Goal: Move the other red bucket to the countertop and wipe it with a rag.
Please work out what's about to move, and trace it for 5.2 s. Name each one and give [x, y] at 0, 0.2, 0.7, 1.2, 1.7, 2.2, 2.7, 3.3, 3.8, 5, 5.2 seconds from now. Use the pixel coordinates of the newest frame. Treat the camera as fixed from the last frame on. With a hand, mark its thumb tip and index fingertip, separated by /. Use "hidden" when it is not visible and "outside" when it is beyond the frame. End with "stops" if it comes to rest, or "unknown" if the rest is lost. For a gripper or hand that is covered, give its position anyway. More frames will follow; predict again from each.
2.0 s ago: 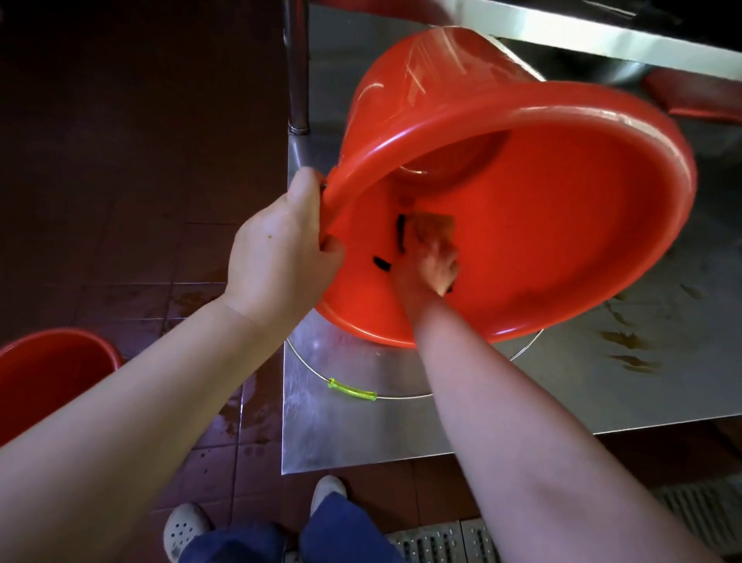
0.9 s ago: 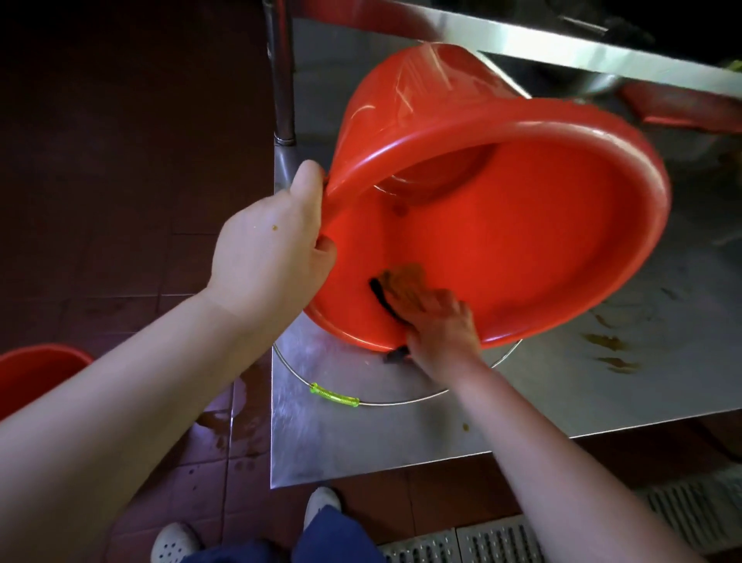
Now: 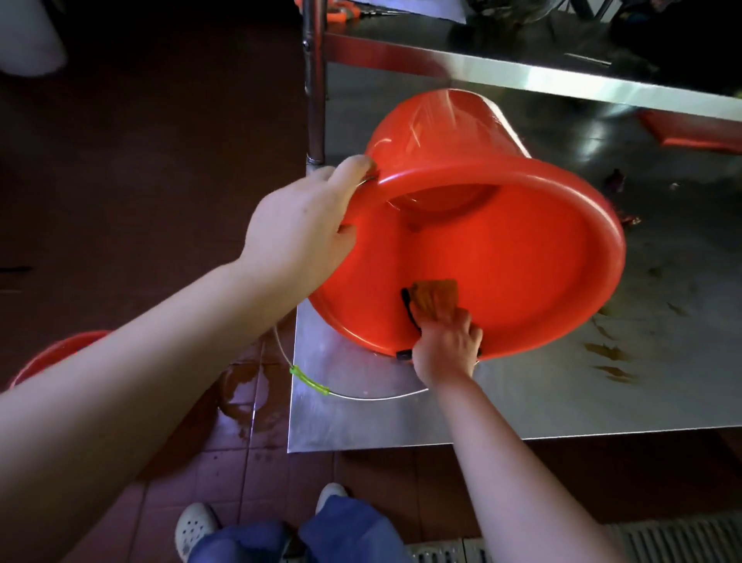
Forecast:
red bucket with green-grip wire handle: [461, 226] [461, 228] [456, 226] [477, 237] [446, 242] [440, 239] [377, 179] [436, 239] [433, 232] [438, 241] [442, 243]
yellow rag with black trim: [431, 308] [428, 308] [399, 310] [419, 306] [401, 305] [355, 324] [366, 248] [350, 310] [406, 240] [393, 254] [337, 307]
left hand: [347, 222]/[363, 165] [329, 260]/[323, 236] [358, 208]/[349, 204] [339, 267]/[337, 254] [322, 229]/[318, 205] [296, 286]/[292, 287] [275, 252]/[274, 251] [302, 269]/[285, 252] [304, 269]/[283, 231] [313, 297]/[296, 279] [310, 301]/[293, 280]
right hand: [430, 332]/[414, 288] [418, 339]/[409, 291] [399, 341]/[383, 287] [406, 338]/[409, 280] [387, 343]/[388, 279] [371, 359]/[343, 305] [376, 269]/[348, 228] [365, 342]/[341, 287] [392, 276]/[395, 216] [384, 268]/[386, 228] [331, 333]/[329, 284]

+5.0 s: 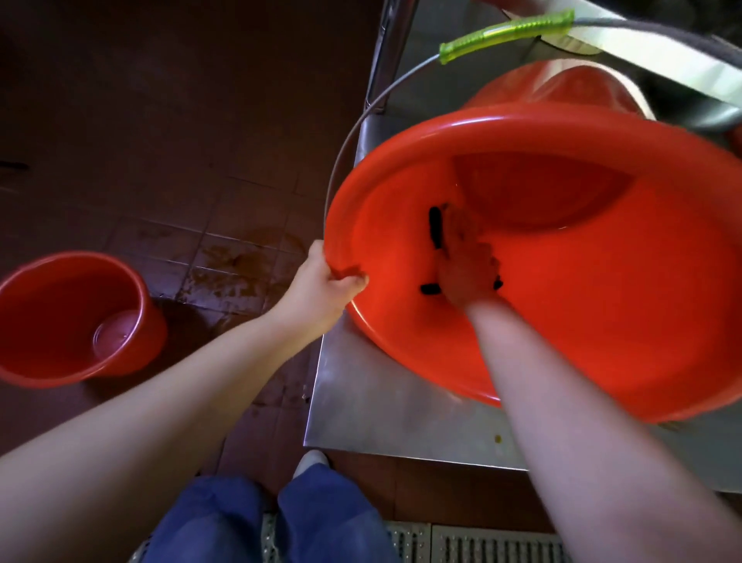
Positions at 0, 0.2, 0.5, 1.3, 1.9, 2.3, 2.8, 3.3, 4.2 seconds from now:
red bucket with green-grip wire handle: [545, 244] [546, 246] [543, 242] [562, 248] [564, 250] [572, 252] [549, 248] [556, 249] [557, 260]
yellow rag with black trim: [456, 241] [392, 294] [451, 248] [440, 268] [412, 304] [479, 248] [409, 315] [486, 243] [480, 245]
left hand: [372, 279]/[349, 251] [363, 282]/[344, 251] [355, 245]/[342, 215] [363, 247]/[347, 227] [374, 307]/[357, 267] [369, 276]/[358, 254] [368, 313]/[353, 283] [378, 312]/[363, 283] [374, 318]/[360, 298]
right hand: [441, 255]/[454, 209] [377, 323]/[390, 266] [442, 255]/[445, 215] [433, 278]/[434, 242] [393, 335]/[399, 286] [473, 253]/[474, 218] [391, 345]/[392, 300] [465, 255]/[480, 210] [458, 256]/[474, 218]

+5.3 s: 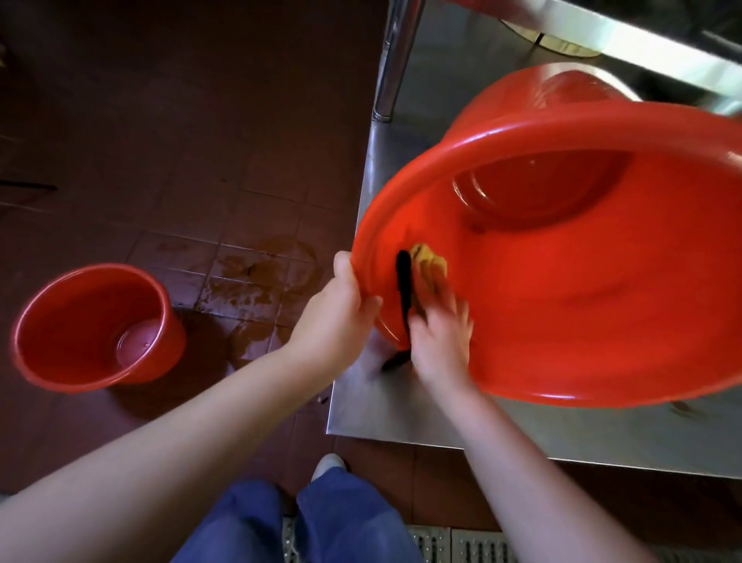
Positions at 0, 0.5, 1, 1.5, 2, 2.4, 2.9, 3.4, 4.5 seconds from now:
red bucket with green-grip wire handle: [556, 238] [561, 229] [571, 228] [560, 215] [579, 248] [583, 243] [583, 227] stops
yellow rag with black trim: [423, 288] [487, 238] [435, 288] [486, 234] [464, 266] [483, 250] [489, 243] [430, 276] [466, 261]
left hand: [375, 291]/[358, 274] [393, 271]/[373, 244] [402, 292]/[389, 269] [397, 293]/[389, 272] [409, 266]/[386, 259] [413, 293]/[396, 289] [434, 229]/[406, 204] [392, 265]/[394, 262] [409, 194]/[408, 186]
right hand: [414, 306]/[413, 264] [473, 251]/[479, 209] [430, 315]/[429, 264] [467, 239]/[477, 203] [456, 276]/[467, 236] [472, 256]/[483, 220] [482, 247]/[485, 213] [409, 307]/[424, 256] [459, 279]/[455, 233]

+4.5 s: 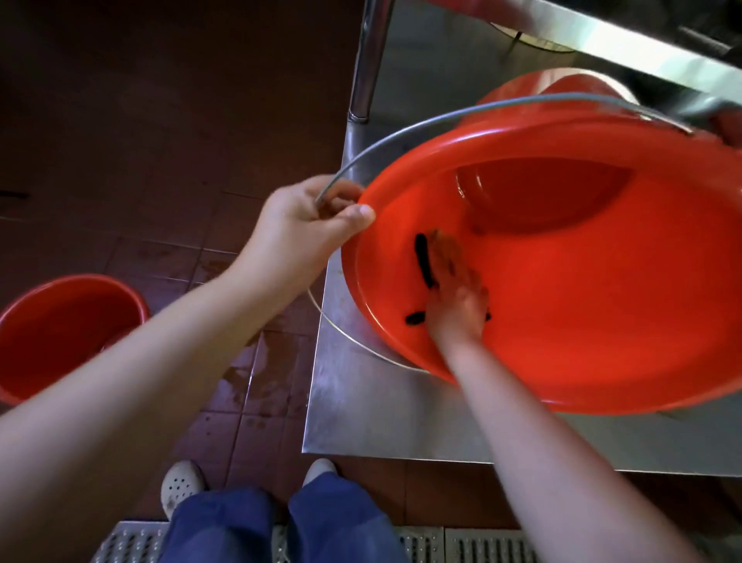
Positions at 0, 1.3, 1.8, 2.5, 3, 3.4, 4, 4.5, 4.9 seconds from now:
red bucket with green-grip wire handle: [551, 244] [642, 273] [631, 252] [623, 201] [629, 219] [679, 224] outside outside [735, 206]
yellow rag with black trim: [443, 267] [428, 290] [518, 190] [451, 267] [452, 251] [537, 198] [474, 249] [517, 205] [472, 173]
left hand: [372, 207]/[372, 198] outside outside outside outside outside outside [538, 81]/[548, 31] outside
right hand: [437, 286]/[432, 239] [410, 311]/[403, 262] [500, 205]/[538, 137] [431, 301]/[424, 299] [435, 291]/[417, 270] [500, 247]/[521, 167] [469, 288]/[448, 274] [503, 225]/[508, 173] [463, 169]/[457, 136]

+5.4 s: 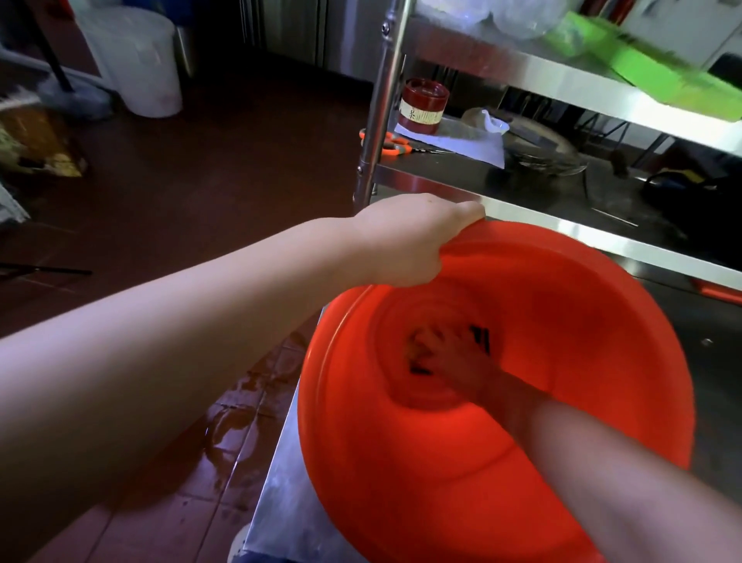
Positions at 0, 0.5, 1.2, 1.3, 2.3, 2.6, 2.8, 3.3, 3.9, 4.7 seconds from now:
red bucket with green-grip wire handle: [495, 397] [487, 381] [487, 395] [483, 401] [466, 372] [448, 359] [450, 362] [441, 358] [470, 382] [471, 377]
yellow rag with black trim: [438, 348] [409, 370] [455, 350] [476, 345] [519, 196] [605, 267] [606, 271] [591, 272] [508, 194] [545, 198]
left hand: [424, 245]/[470, 226] [422, 238]/[462, 221] [433, 242]/[465, 228] [433, 248]/[469, 231] [416, 235]/[452, 203] [389, 233]/[400, 212] [383, 238]/[395, 219] [356, 237]/[374, 212] [461, 223]/[446, 209] [432, 226]/[416, 223]
right hand: [435, 378]/[427, 379] [401, 385]/[386, 375] [453, 412]/[423, 354] [465, 409]/[445, 345] [491, 255]/[504, 183] [567, 263]/[618, 231] [570, 272]/[620, 236] [563, 273]/[608, 233] [513, 242]/[509, 194] [522, 250]/[540, 191]

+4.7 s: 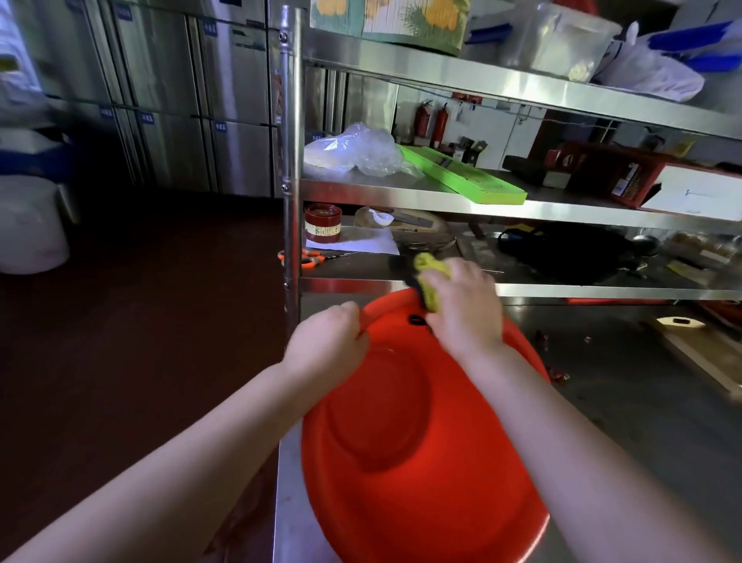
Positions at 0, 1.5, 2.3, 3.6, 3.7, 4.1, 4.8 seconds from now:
red bucket with green-grip wire handle: [424, 430] [420, 411] [400, 370] [390, 402] [393, 403] [378, 418] [376, 404]
yellow rag with black trim: [429, 283] [512, 345] [531, 352] [558, 395] [552, 408] [493, 427] [455, 403]
left hand: [361, 324]/[349, 326] [348, 331]/[334, 298] [324, 307]/[312, 304] [368, 319]/[342, 316] [353, 309]/[333, 315] [323, 317]/[313, 359] [344, 292]/[331, 322]
right hand: [427, 321]/[424, 280] [500, 338]/[513, 313] [525, 345]/[541, 329] [545, 388]/[551, 364] [535, 401]/[538, 377] [471, 450]/[465, 402] [438, 422]/[429, 382]

